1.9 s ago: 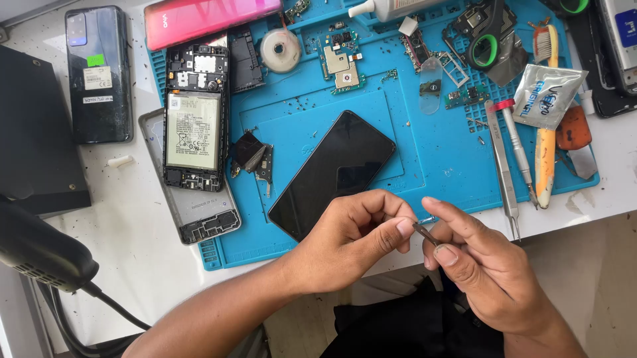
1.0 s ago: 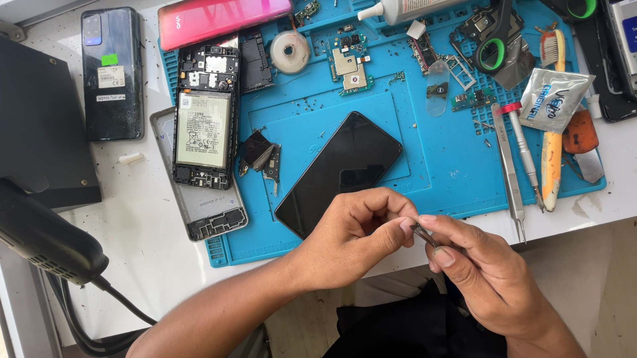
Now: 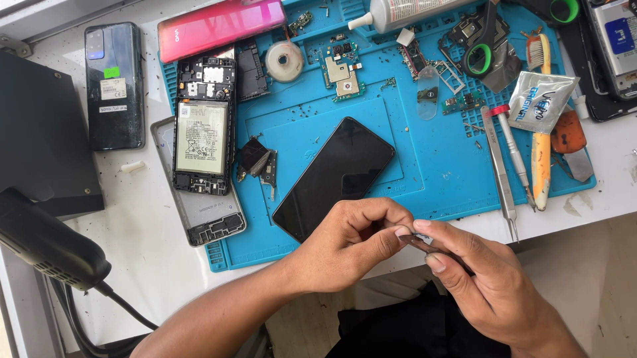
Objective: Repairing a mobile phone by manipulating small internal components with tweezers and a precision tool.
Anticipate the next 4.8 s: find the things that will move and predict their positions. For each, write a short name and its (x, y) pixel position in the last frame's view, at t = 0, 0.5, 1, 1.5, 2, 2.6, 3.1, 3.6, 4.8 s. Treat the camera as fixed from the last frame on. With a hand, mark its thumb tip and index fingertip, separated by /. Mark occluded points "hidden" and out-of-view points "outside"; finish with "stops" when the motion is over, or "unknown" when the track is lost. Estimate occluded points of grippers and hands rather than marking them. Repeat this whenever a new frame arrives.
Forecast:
metal scalpel: (428, 249) (425, 246) (423, 247) (421, 247) (420, 245) (424, 251) (425, 251) (435, 245) (495, 236)
tiny phone component: (419, 236) (415, 233) (413, 234) (413, 233) (413, 231) (409, 237) (410, 238) (407, 214) (406, 228)
left hand: (409, 231)/(415, 240) (409, 230)/(415, 239) (409, 233)/(409, 243) (407, 234)/(410, 244) (400, 231)/(411, 240) (406, 233)/(412, 246) (406, 235)/(411, 245) (397, 216)/(400, 225) (397, 225)/(402, 234)
right hand: (437, 264)/(423, 222) (431, 261)/(416, 225) (429, 261)/(413, 226) (426, 258)/(413, 228) (424, 256)/(410, 225) (426, 265)/(413, 226) (426, 265)/(415, 226) (436, 260)/(438, 216) (498, 254)/(538, 257)

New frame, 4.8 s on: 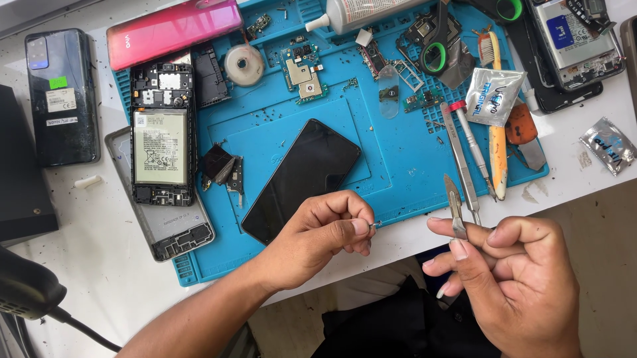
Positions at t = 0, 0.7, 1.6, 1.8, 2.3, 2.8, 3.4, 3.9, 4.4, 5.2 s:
metal scalpel: (459, 228) (457, 211) (497, 205) (497, 204) (481, 199) (472, 205) (471, 208) (465, 209) (457, 207) (412, 243)
right hand: (462, 245)/(499, 245) (469, 220)/(485, 209) (514, 224)/(493, 192) (501, 218)/(491, 192) (497, 221)/(477, 181) (484, 223)/(468, 186) (483, 222)/(469, 185) (477, 221)/(461, 187) (471, 211)/(446, 185) (425, 248)/(394, 213)

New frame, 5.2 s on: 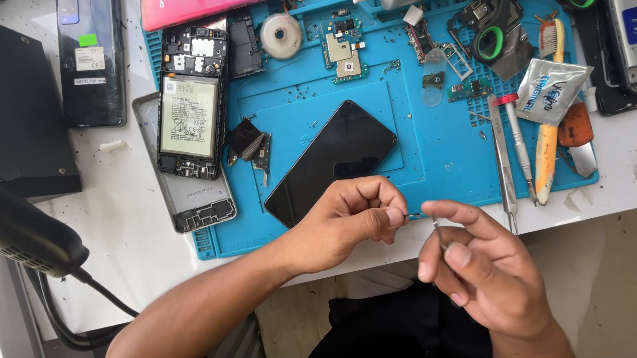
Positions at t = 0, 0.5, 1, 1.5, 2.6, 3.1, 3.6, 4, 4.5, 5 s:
metal scalpel: (443, 242) (424, 242) (423, 247) (423, 246) (418, 239) (419, 243) (415, 240) (417, 248) (422, 250) (421, 243)
tiny phone component: (414, 216) (410, 223) (413, 227) (413, 227) (403, 222) (412, 227) (412, 226) (416, 232) (419, 237) (420, 227)
left hand: (397, 213)/(403, 220) (400, 220)/(403, 228) (400, 221)/(406, 229) (398, 223)/(405, 229) (403, 224)/(405, 233) (397, 228)/(404, 235) (392, 226)/(401, 234) (406, 226)/(407, 237) (401, 230)/(403, 245) (407, 234)/(411, 244)
right hand: (458, 249)/(425, 208) (435, 256)/(420, 209) (434, 260)/(416, 213) (434, 259)/(414, 214) (424, 252)/(405, 216) (427, 255)/(421, 201) (423, 252)/(416, 254) (428, 260)/(406, 258) (433, 260)/(411, 261) (429, 253)/(423, 270)

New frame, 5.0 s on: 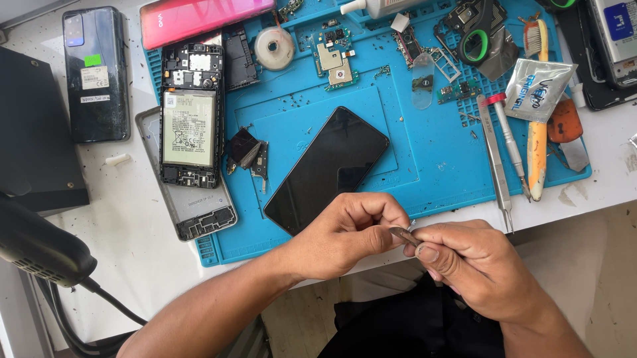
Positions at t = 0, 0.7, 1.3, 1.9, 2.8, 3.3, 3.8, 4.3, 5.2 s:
metal scalpel: (415, 242) (420, 242) (423, 239) (442, 223) (449, 228) (441, 238) (445, 235) (442, 229) (419, 242)
left hand: (400, 233)/(404, 242) (399, 233)/(398, 238) (394, 229)/(399, 236) (406, 235)/(403, 242) (411, 231)/(416, 228) (403, 228)/(406, 231) (409, 235)/(402, 250) (404, 233)/(400, 243) (399, 232)/(406, 240)
right hand: (422, 251)/(419, 268) (425, 253)/(416, 250) (426, 250)/(418, 230) (427, 233)/(420, 233) (428, 237)/(427, 250) (412, 237)/(414, 241) (424, 241)/(414, 227) (422, 236)/(415, 222) (430, 253)/(408, 216)

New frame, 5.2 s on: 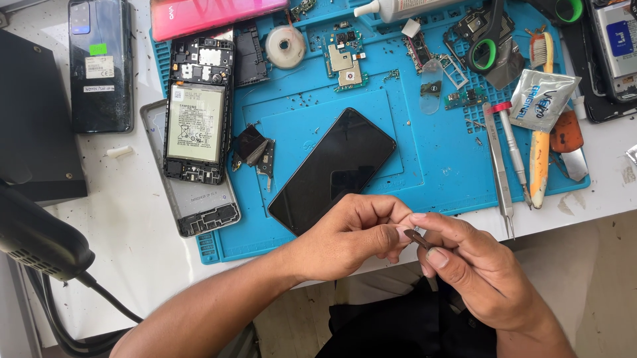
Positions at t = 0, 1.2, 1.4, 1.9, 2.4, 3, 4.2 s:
left hand: (407, 234)/(414, 242) (412, 231)/(417, 238) (412, 230)/(420, 234) (414, 228)/(423, 232) (414, 226)/(420, 235) (414, 228)/(420, 234) (414, 227)/(407, 239)

